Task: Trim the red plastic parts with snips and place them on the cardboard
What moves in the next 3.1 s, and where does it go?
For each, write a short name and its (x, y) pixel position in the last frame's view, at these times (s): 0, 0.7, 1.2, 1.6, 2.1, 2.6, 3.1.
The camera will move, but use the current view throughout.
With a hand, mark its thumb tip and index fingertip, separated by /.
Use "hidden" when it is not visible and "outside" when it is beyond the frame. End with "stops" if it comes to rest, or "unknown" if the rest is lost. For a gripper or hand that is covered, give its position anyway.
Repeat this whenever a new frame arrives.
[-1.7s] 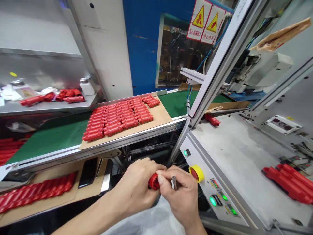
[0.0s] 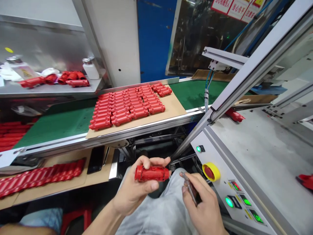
red plastic part: (152, 174) (152, 192) (152, 197) (152, 200) (154, 200) (156, 203) (158, 212)
metal snips: (190, 188) (177, 192) (177, 196) (176, 196) (175, 196) (189, 200) (186, 205)
left hand: (157, 182)/(147, 172) (160, 193)/(149, 206) (159, 193)/(147, 213) (158, 196)/(145, 216) (164, 206)/(147, 209) (166, 208)/(151, 213) (169, 215)/(154, 226)
right hand: (186, 186)/(180, 174) (181, 194)/(176, 176) (179, 194)/(176, 176) (178, 193)/(175, 179) (178, 194)/(174, 182) (191, 199)/(187, 180) (192, 203)/(185, 187)

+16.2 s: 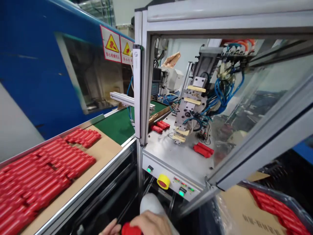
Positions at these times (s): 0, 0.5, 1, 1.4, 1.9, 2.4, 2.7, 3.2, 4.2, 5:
red plastic part: (131, 230) outside outside outside outside outside outside outside outside outside

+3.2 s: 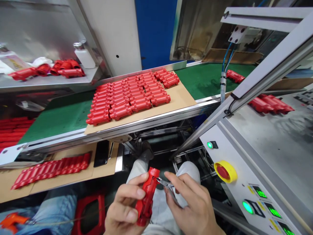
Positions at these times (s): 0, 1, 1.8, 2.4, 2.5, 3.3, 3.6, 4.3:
metal snips: (169, 187) (170, 187) (191, 196) (186, 199) (187, 200) (188, 198) (187, 197) (184, 196)
red plastic part: (147, 196) (146, 194) (155, 199) (156, 204) stops
left hand: (140, 216)/(134, 224) (148, 200)/(134, 204) (155, 207)/(140, 206) (157, 213)/(143, 214) (156, 214)/(143, 216) (155, 212)/(143, 211) (155, 214)/(143, 214) (155, 212)/(142, 212)
right hand: (171, 186)/(165, 173) (173, 186)/(165, 177) (184, 200)/(180, 184) (192, 198)/(182, 180) (192, 198)/(180, 181) (191, 194)/(182, 178) (189, 194)/(180, 178) (182, 193)/(178, 180)

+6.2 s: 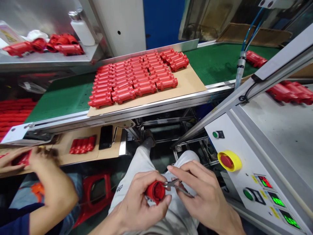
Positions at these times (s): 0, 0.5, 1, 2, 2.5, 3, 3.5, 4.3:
metal snips: (177, 185) (174, 187) (175, 188) (176, 189) (183, 187) (177, 193) stops
red plastic part: (156, 191) (157, 195) (157, 198) (157, 198) (158, 200) stops
left hand: (169, 195)/(164, 192) (166, 198)/(161, 199) (163, 203)/(165, 205) (164, 207)/(165, 208) (165, 210)/(170, 208) (164, 210)/(165, 210) (164, 209)/(164, 207) (164, 210)/(165, 206)
right hand: (181, 181)/(169, 168) (179, 180)/(167, 168) (177, 184)/(166, 173) (170, 187)/(164, 181) (184, 183)/(174, 169) (181, 187)/(170, 173) (179, 188)/(168, 176) (179, 188)/(170, 176)

